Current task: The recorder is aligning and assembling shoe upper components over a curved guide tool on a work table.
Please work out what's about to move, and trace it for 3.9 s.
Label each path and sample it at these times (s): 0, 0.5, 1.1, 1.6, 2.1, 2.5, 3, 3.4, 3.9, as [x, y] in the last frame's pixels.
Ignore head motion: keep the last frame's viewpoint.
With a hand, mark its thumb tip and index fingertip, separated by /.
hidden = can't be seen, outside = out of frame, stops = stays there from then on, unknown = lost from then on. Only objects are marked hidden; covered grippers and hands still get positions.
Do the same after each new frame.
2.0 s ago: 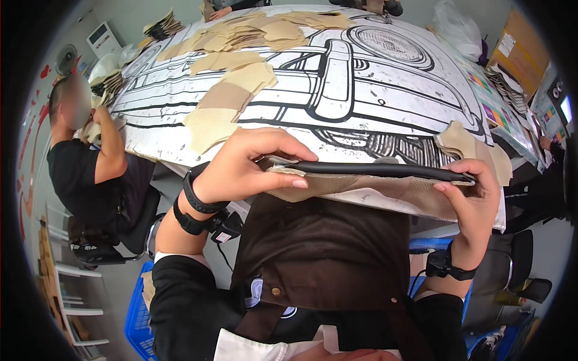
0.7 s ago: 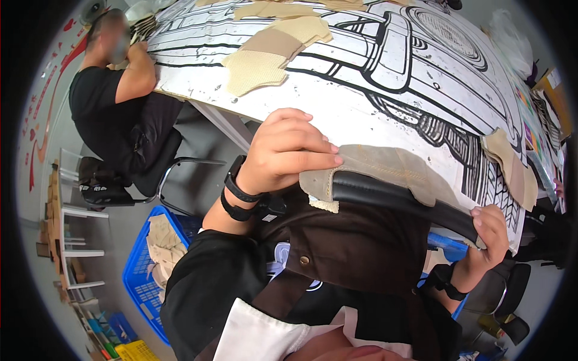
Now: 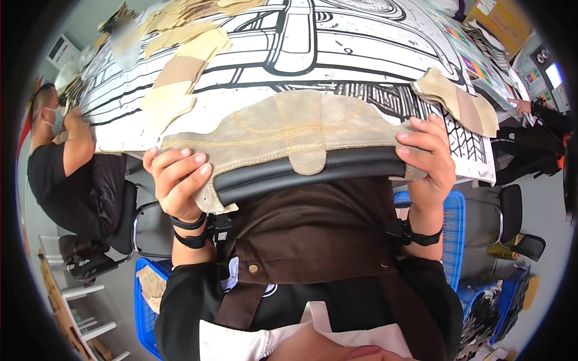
beige mesh-lined shoe upper with black padded collar: [298, 144] [323, 136] [300, 43] [331, 20] [287, 45] [282, 83] [294, 96] [301, 98] [299, 98]
left hand: [211, 171]/[209, 166] [199, 124]/[180, 72] [153, 6]/outside [177, 19]/outside [183, 45]/[196, 3] [208, 87]/[214, 49] [221, 126]/[231, 97] [266, 160]/[269, 122] [256, 143]/[260, 134]
right hand: [405, 151]/[397, 146] [447, 105]/[443, 84] [427, 5]/outside [419, 5]/outside [372, 8]/[349, 12] [348, 57]/[347, 42] [356, 74]/[349, 54] [301, 149]/[298, 145] [280, 159]/[273, 151]

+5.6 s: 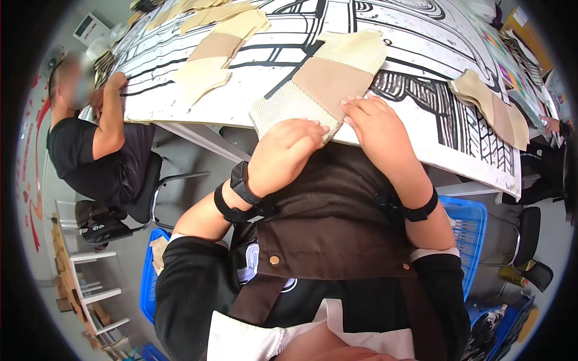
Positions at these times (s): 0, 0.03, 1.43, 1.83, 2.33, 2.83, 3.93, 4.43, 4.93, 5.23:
beige mesh-lined shoe upper with black padded collar: [325, 86] [325, 86] [345, 90] [339, 86] [333, 89] [331, 91] [333, 80] [325, 78] stops
left hand: [311, 143]/[319, 138] [310, 141]/[318, 135] [340, 71]/[332, 74] [318, 108]/[327, 104] [258, 142]/[267, 140] [311, 118]/[329, 133] [293, 104]/[305, 112] [279, 95]/[301, 88] [276, 89]/[296, 83] [273, 86]/[292, 81]
right hand: [354, 119]/[348, 104] [354, 119]/[348, 104] [324, 151]/[321, 145] [339, 123]/[344, 97] [340, 96]/[351, 109] [340, 97]/[339, 97] [373, 69]/[369, 72] [332, 102]/[332, 94] [346, 95]/[328, 83] [374, 90]/[339, 74]

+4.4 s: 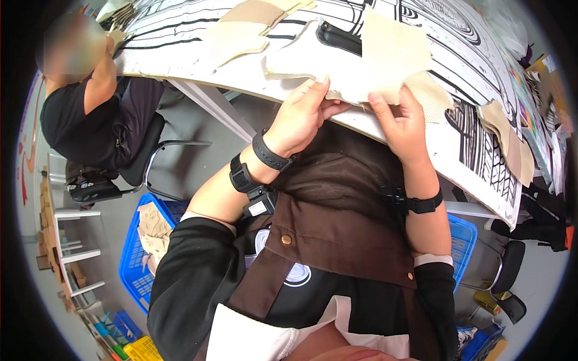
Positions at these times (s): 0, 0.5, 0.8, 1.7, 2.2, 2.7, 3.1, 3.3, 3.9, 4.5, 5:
beige mesh-lined shoe upper with black padded collar: [372, 70] [375, 74] [375, 74] [368, 73] [368, 88] [367, 93] [374, 91] [370, 92] [367, 92] [370, 94] [374, 96]
left hand: [322, 76]/[343, 75] [320, 68]/[338, 68] [316, 64]/[333, 65] [325, 70]/[345, 79] [331, 94]/[309, 83] [332, 83]/[311, 85] [317, 82]/[311, 77] [315, 92]/[314, 85] [308, 103]/[286, 108] [303, 60]/[293, 41] [317, 56]/[313, 51]
right hand: [374, 95]/[374, 88] [391, 93]/[374, 76] [419, 96]/[389, 71] [352, 110]/[356, 90] [373, 95]/[364, 75] [370, 101]/[357, 78] [361, 112]/[344, 86] [350, 118]/[335, 94] [350, 122]/[335, 108] [336, 136]/[323, 115] [313, 132]/[310, 97]

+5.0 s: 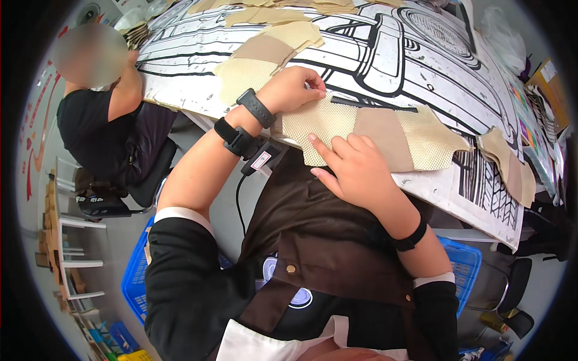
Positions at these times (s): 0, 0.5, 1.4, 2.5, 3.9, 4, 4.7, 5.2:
beige mesh-lined shoe upper with black padded collar: [377, 135] [378, 136] [375, 136] [365, 137] [373, 131] [372, 130] [373, 130] [372, 138]
left hand: [324, 96]/[321, 90] [323, 86]/[325, 80] [333, 97]/[326, 94] [319, 97]/[322, 89] [413, 192]/[427, 157] [413, 192]/[427, 158] [414, 193]/[430, 159] [364, 101]/[362, 70]
right hand: [320, 172]/[318, 139] [315, 173]/[318, 139] [314, 172]/[317, 138] [387, 141]/[391, 104] [419, 131]/[416, 122] [418, 129]/[416, 121] [422, 111]/[421, 107] [423, 130]/[430, 121]

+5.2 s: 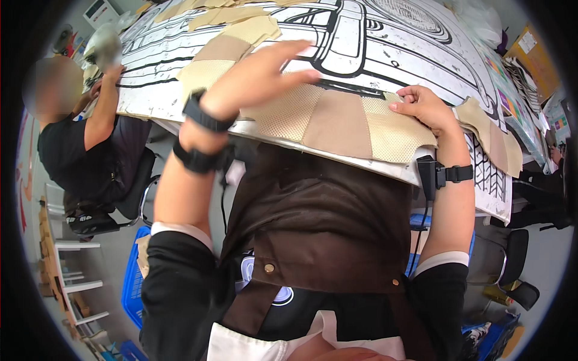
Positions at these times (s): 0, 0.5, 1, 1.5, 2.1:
beige mesh-lined shoe upper with black padded collar: [338, 123] [338, 97] [368, 116] [375, 160] [394, 161]
left hand: [316, 85]/[312, 54] [271, 80]/[275, 56] [232, 133]/[228, 125] [215, 177]/[207, 177] [259, 143]/[258, 121]
right hand: [389, 107]/[397, 98] [415, 98]/[419, 80] [496, 157]/[516, 167] [503, 207]/[506, 207] [452, 208]/[517, 180]

